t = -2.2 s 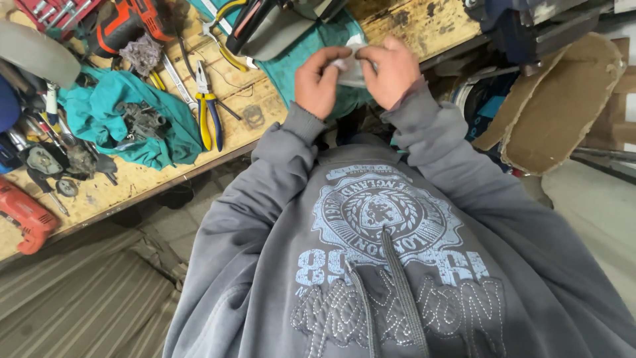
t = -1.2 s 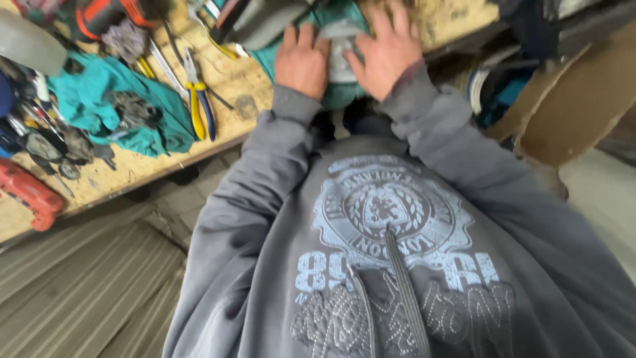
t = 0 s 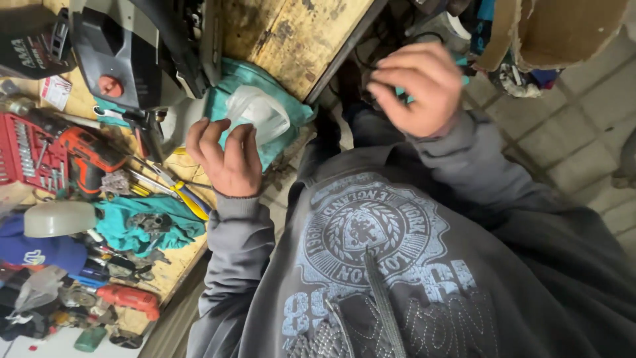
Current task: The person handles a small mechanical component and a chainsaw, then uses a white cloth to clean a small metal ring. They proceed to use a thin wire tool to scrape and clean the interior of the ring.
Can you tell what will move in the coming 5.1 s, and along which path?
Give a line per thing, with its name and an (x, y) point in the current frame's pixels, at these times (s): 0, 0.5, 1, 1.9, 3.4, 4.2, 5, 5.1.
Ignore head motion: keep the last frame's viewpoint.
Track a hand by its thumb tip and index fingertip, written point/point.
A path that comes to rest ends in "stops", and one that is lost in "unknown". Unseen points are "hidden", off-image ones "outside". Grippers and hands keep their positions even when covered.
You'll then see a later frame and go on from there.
left hand: (248, 130)/(244, 127) (372, 57)/(366, 43) (387, 36)/(386, 18) (376, 27)/(374, 8) (377, 26)/(357, 16) (371, 21)/(357, 12) (378, 18)/(361, 8) (381, 16)/(365, 5)
right hand: (371, 88)/(378, 77) (422, 9)/outside (423, 12)/outside (405, 27)/outside (395, 27)/(391, 5) (399, 29)/(398, 8) (401, 23)/(398, 3) (402, 22)/outside

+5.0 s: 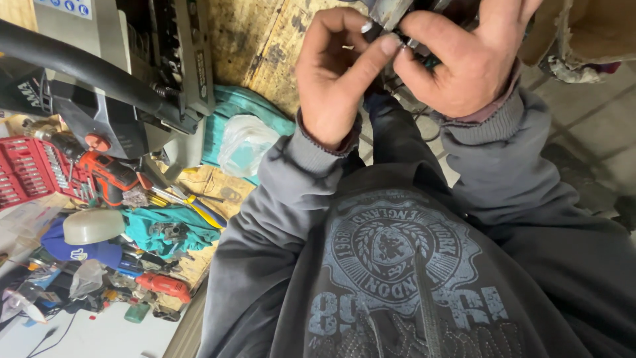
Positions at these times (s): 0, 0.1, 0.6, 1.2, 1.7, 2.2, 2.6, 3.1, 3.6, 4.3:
left hand: (388, 49)/(367, 37) (391, 48)/(372, 33) (384, 82)/(395, 45) (377, 78)/(395, 45) (372, 74)/(383, 43) (381, 79)/(390, 51) (383, 81)/(393, 50) (376, 71)/(385, 43) (374, 79)/(379, 45) (369, 71)/(375, 38)

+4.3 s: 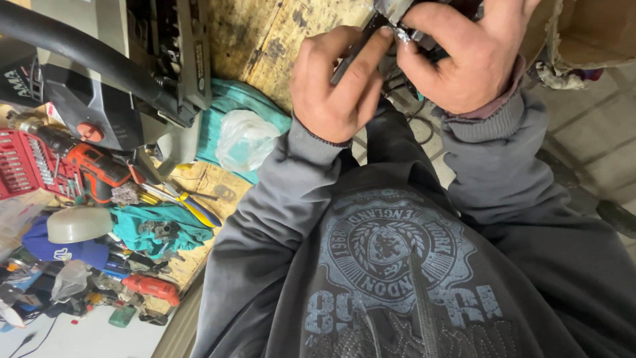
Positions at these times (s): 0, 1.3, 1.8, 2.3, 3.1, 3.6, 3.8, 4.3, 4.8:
left hand: (374, 66)/(385, 31) (378, 60)/(390, 23) (380, 56)/(380, 35) (392, 53)/(391, 25) (413, 74)/(410, 36) (411, 72)/(405, 27) (407, 70)/(392, 23) (411, 73)/(408, 26) (385, 32)/(382, 16)
right hand: (426, 48)/(422, 30) (428, 42)/(429, 26) (423, 24)/(431, 7) (411, 28)/(426, 9) (400, 44)/(418, 17) (401, 45)/(422, 9) (399, 41)/(420, 9) (399, 36)/(421, 9) (415, 25)/(425, 4)

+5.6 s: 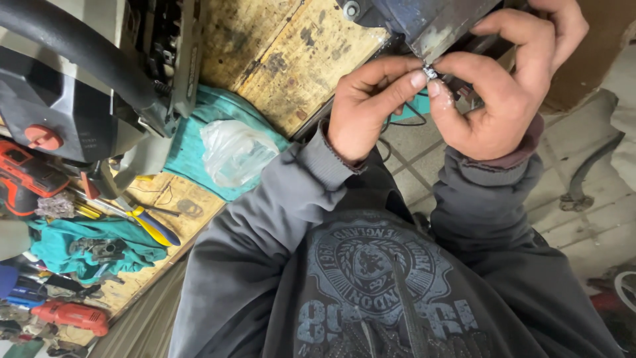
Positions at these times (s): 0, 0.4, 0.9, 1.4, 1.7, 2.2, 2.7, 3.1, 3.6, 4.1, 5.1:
small metal ring: (429, 73) (429, 73) (424, 78) (429, 73) (423, 71) (423, 66) stops
steel vise handle rod: hidden hidden hidden hidden hidden (476, 67) (489, 60) (528, 62) (509, 86) (410, 112) hidden
left hand: (414, 82)/(422, 67) (416, 79)/(426, 72) (411, 80)/(420, 68) (418, 74)/(428, 60) (412, 71)/(421, 59) (411, 70)/(422, 56) (410, 71)/(419, 55) stops
right hand: (427, 80)/(445, 62) (424, 88)/(437, 68) (429, 96)/(446, 67) (437, 81)/(507, 28) (442, 54)/(484, 20) (455, 41)/(473, 24) (468, 33)/(489, 11) (518, 34)/(544, 4) (478, 73)/(549, 60) (431, 95)/(435, 86) (458, 72)/(452, 31)

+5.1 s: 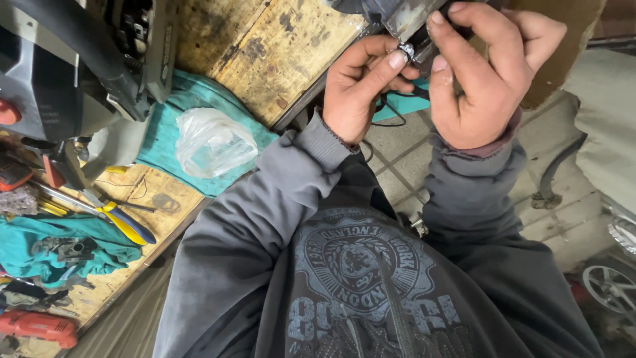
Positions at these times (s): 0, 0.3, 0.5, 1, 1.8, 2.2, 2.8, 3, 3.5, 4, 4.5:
small metal ring: (405, 51) (406, 51) (407, 51) (412, 85) (387, 188) (379, 235) (321, 301) (291, 312) (242, 343) (232, 330) (240, 304)
left hand: (393, 62)/(401, 47) (393, 60)/(401, 45) (395, 61)/(403, 48) (394, 95)/(394, 87) (368, 206)/(376, 193) (363, 252)/(362, 245) (310, 324)/(288, 320) (278, 330)/(257, 330) outside (205, 348)/outside (211, 332)/(195, 348)
right hand: (439, 59)/(432, 20) (438, 58)/(433, 26) (439, 57)/(432, 27) (408, 106)/(433, 69) (388, 201)/(395, 164) (378, 246)/(378, 219) (338, 300)/(317, 266) (308, 310)/(289, 281) (270, 328)/(247, 308) (254, 316)/(249, 292) (263, 290)/(260, 265)

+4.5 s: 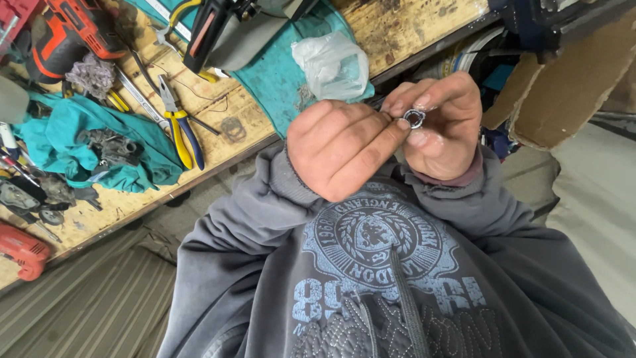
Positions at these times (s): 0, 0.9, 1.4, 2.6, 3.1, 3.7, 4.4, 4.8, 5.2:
translucent white plastic bag: (331, 66) (331, 66) (335, 53) (336, 48) (329, 47) stops
small metal ring: (413, 118) (399, 75) (419, 83) (394, 68) (392, 72) (369, 76) (370, 79) (367, 84) (366, 83)
left hand: (376, 137)/(400, 115) (361, 95)/(375, 63) (330, 68)/(330, 63) (326, 54)/(328, 44) (336, 57)/(335, 48) (363, 81)/(359, 70) (358, 84)/(357, 79) (350, 82)/(354, 78) (351, 83)/(352, 81)
right hand: (413, 131)/(426, 102) (408, 85)/(405, 67) (428, 92)/(422, 72) (404, 75)/(397, 57) (403, 79)/(396, 62) (379, 86)/(379, 65) (381, 88)/(376, 69) stops

